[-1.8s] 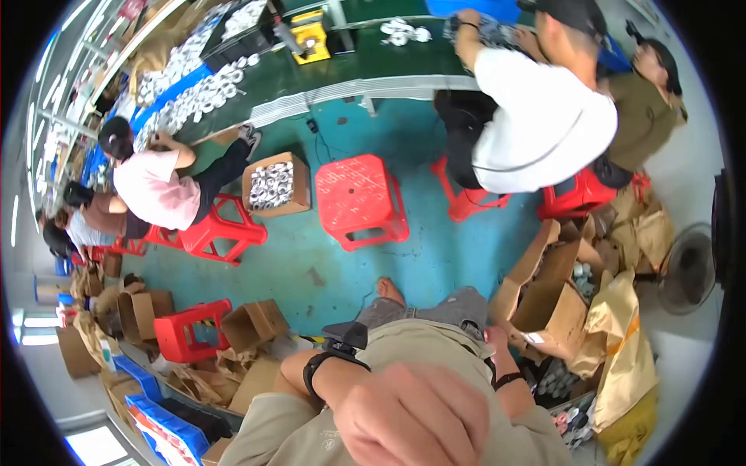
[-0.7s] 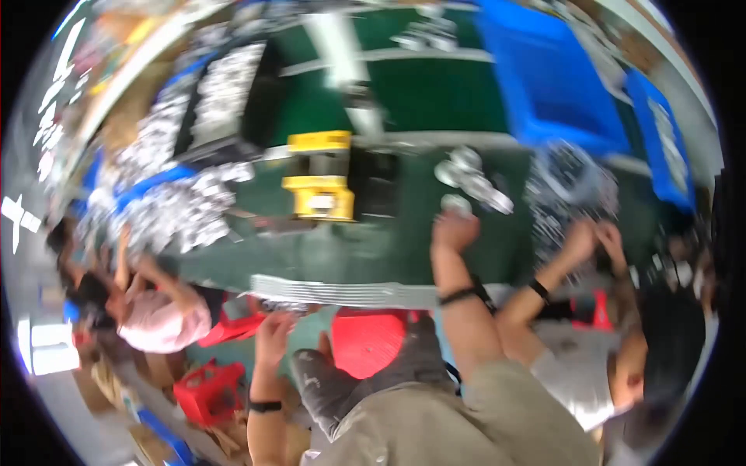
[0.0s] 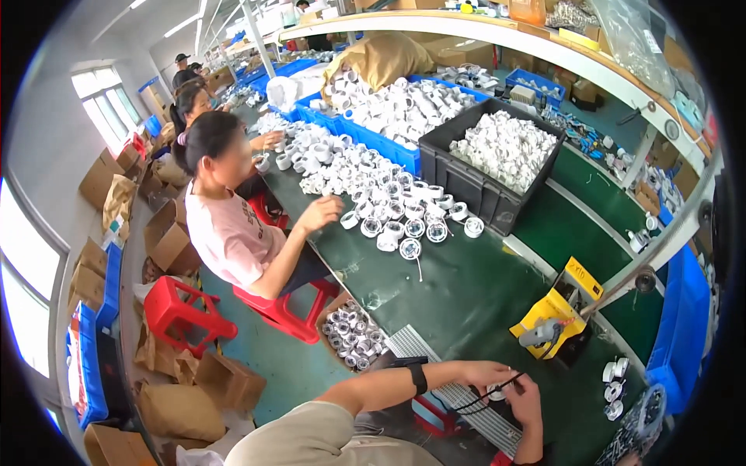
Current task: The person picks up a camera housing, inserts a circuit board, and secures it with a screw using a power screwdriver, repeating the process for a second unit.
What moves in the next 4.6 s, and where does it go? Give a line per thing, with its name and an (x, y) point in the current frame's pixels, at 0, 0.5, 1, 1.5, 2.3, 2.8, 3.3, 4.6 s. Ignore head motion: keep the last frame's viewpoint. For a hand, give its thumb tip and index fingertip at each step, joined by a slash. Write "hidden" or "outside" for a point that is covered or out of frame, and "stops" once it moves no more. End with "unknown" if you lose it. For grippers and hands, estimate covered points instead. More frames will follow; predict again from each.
white round camera housing with wired board: (497, 390) (510, 379) (526, 374) (529, 375) (533, 377) (531, 378) (525, 379) (527, 349)
gray power screwdriver: (541, 334) (541, 334) (541, 334) (541, 334) (541, 334) (541, 334) (541, 334) (539, 419)
left hand: (516, 375)/(514, 386) (524, 360)/(524, 366) (526, 350)/(532, 361) (528, 361)/(537, 359) (524, 373)/(544, 359) (525, 373)/(544, 363) (523, 379)/(535, 362) (522, 349)/(531, 346)
right hand: (502, 391)/(505, 382) (526, 379)/(525, 372) (528, 381)/(530, 382) (527, 378)/(530, 377) (527, 385)/(531, 376) (523, 384)/(529, 378) (531, 377)/(536, 370) (575, 427)/(577, 407)

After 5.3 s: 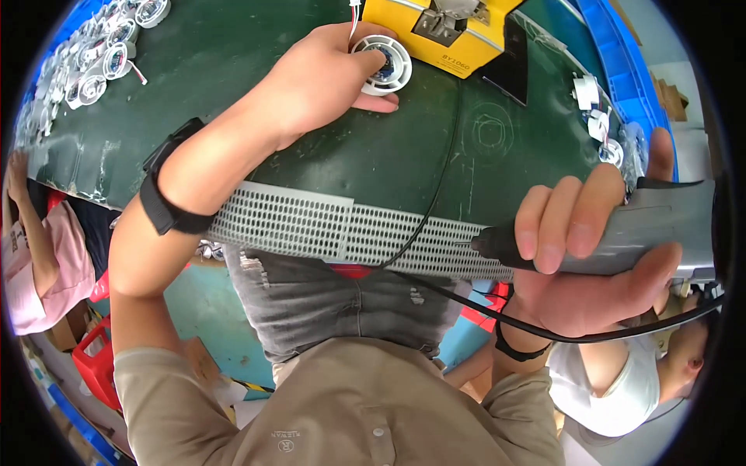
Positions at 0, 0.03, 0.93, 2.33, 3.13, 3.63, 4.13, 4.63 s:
white round camera housing with wired board: (382, 64) (381, 64) (389, 77) (383, 81) (387, 82) (394, 81) (401, 76) (404, 76)
gray power screwdriver: (624, 231) (621, 212) hidden hidden outside (585, 11) (574, 6) (562, 14)
left hand: (384, 50)/(398, 47) (385, 51)/(396, 46) (389, 70)/(402, 59) (382, 83)/(395, 70) (392, 81)/(399, 70) (399, 79)/(405, 69) stops
right hand: (687, 271)/(657, 116) (685, 253)/(643, 102) unknown

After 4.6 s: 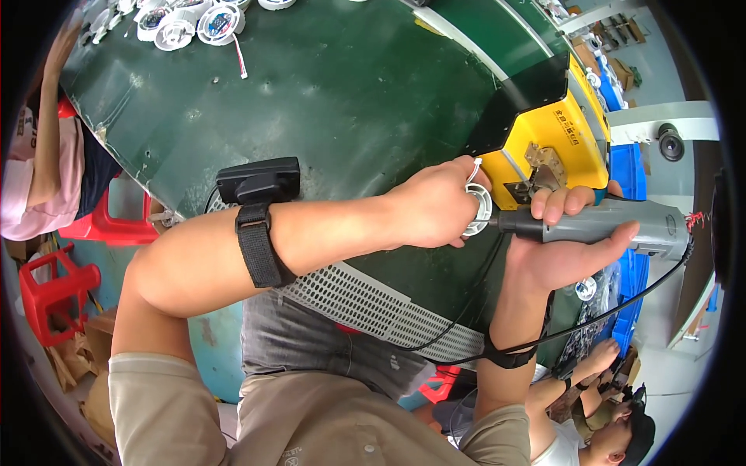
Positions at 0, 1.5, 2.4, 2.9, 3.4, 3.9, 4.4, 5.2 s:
white round camera housing with wired board: (476, 209) (477, 208) outside stops
white round camera housing with wired board: hidden hidden (586, 238) (538, 254) (506, 248) (499, 248) (505, 251) (522, 248)
gray power screwdriver: (600, 225) (605, 236) (565, 142) stops
left hand: (473, 204)/(477, 193) (475, 204)/(476, 197) (391, 54)/(379, 34) (543, 247)/(535, 231) (526, 287)/(537, 225) (505, 290)/(524, 234) (522, 227)/(527, 223) (529, 239)/(544, 217)
right hand: (633, 230)/(609, 180) (634, 254)/(612, 186) (580, 230)/(597, 237) (520, 266)/(552, 270) (528, 254)/(520, 237) (528, 264)/(519, 262) (518, 260)/(523, 270) (531, 266)/(537, 246)

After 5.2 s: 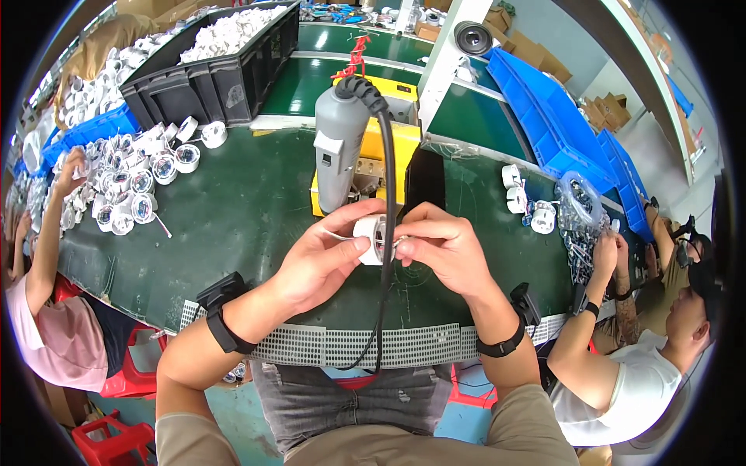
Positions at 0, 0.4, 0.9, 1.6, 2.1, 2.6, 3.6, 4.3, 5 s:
white round camera housing with wired board: (373, 240) (374, 244) (374, 249) (368, 241) (369, 240) (366, 237) (370, 235) (287, 194) (210, 154)
white round camera housing with wired board: (516, 199) (516, 199) (516, 199) (516, 199) (516, 199) (516, 199) (516, 199) (514, 178) (370, 246)
gray power screwdriver: (338, 146) (338, 146) (338, 146) (471, 105) (455, 106) (454, 147) (429, 149) (346, 150) (346, 150)
left hand: (363, 231)/(380, 205) (365, 241)/(387, 200) (377, 249)/(387, 223) (359, 232)/(370, 227) (358, 230)/(369, 226) (357, 228)/(368, 224) (361, 224)/(370, 220) (284, 198)/(274, 203) (381, 243)/(397, 225)
right hand: (398, 247)/(391, 229) (388, 249)/(397, 237) (384, 225)/(391, 210) (417, 111)/(436, 88) (397, 115)/(416, 95) (397, 164)/(415, 132) (382, 175)/(393, 147) (502, 181)/(517, 169) (382, 271)/(390, 229)

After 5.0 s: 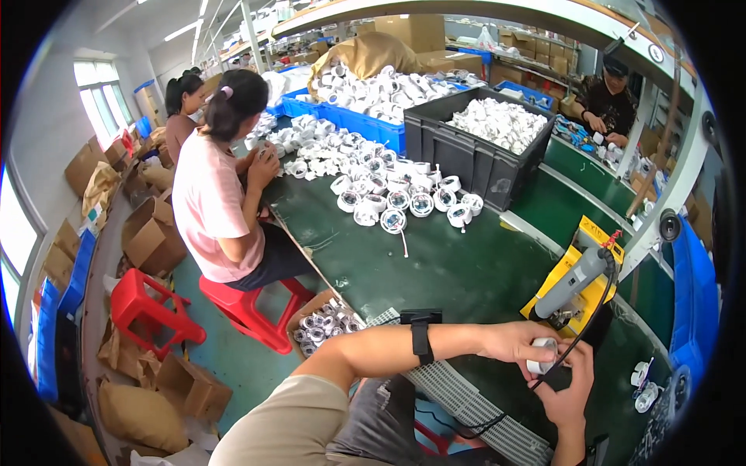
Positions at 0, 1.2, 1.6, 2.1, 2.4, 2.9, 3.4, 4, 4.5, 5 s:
gray power screwdriver: (571, 283) (571, 283) (571, 283) (571, 283) (571, 283) (579, 277) (637, 277) (632, 277) (620, 313) (617, 312)
left hand: (553, 356)/(564, 350) (547, 324)/(553, 353) (546, 320)/(556, 334) (546, 346)/(561, 335) (547, 350)/(560, 325) (540, 358)/(547, 352) (538, 351)/(544, 349) (536, 343)/(542, 341) stops
right hand: (538, 376)/(562, 350) (536, 376)/(540, 379) (565, 364)/(573, 357) (551, 363)/(555, 352) (550, 360)/(568, 345) (545, 309)/(578, 282) (618, 268)/(631, 256) (609, 272)/(617, 265) (596, 307)/(605, 293) (591, 306)/(601, 292)

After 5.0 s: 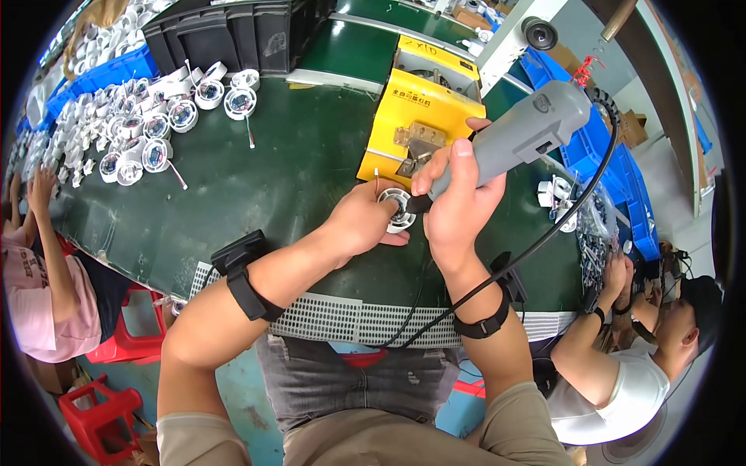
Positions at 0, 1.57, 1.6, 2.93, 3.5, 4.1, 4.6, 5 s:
white round camera housing with wired board: (396, 210) (191, 136) stops
white round camera housing with wired board: (547, 193) (485, 189) (478, 197) (417, 219) (415, 209) (413, 213) (419, 208) (428, 212)
gray power screwdriver: (513, 140) (355, 74) stops
left hand: (397, 201)/(404, 195) (420, 260)/(429, 219) (429, 262)/(442, 211) (414, 249)/(430, 196) (408, 191)/(426, 177) (406, 194)/(419, 181) (406, 199)/(421, 180) (420, 217)/(432, 171)
right hand: (460, 141)/(466, 118) (466, 195)/(476, 167) (449, 208)/(463, 169) (464, 209)/(448, 204) (444, 222)/(443, 235) (427, 223)/(430, 226) (440, 215)/(444, 195) (445, 228)/(440, 218)

